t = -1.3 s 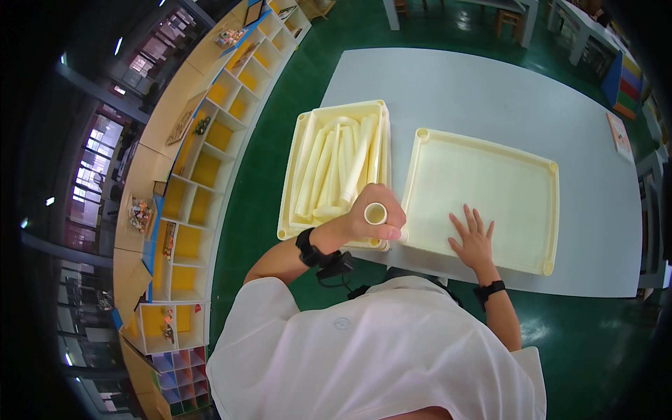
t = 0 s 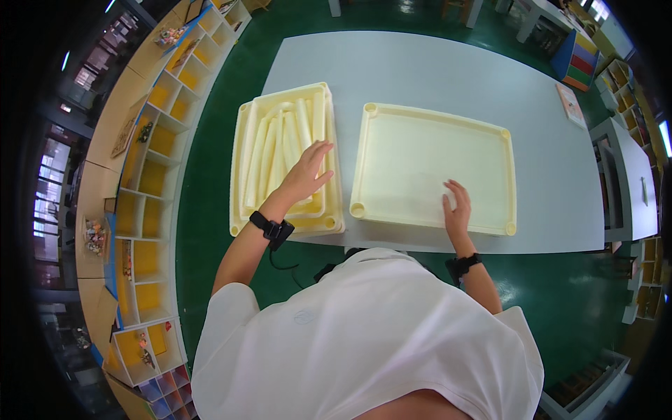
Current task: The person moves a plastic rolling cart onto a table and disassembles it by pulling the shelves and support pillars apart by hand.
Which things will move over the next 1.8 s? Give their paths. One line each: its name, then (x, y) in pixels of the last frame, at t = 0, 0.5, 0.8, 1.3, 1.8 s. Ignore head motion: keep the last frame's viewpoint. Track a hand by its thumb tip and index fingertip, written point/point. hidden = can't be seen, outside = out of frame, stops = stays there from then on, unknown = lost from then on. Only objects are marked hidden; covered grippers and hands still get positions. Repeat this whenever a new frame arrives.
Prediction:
cream cart base shelf with caster wheels: (435, 168) (435, 165) (447, 150) (445, 179) (439, 195)
left hand: (334, 178)/(333, 149) (362, 149)/(357, 156) (362, 140)/(355, 133) (333, 163)/(342, 161) (329, 196)/(343, 194)
right hand: (448, 199)/(453, 184) (506, 183)/(504, 191) (519, 181)/(513, 190) (539, 205)/(532, 194) (530, 238)/(519, 229)

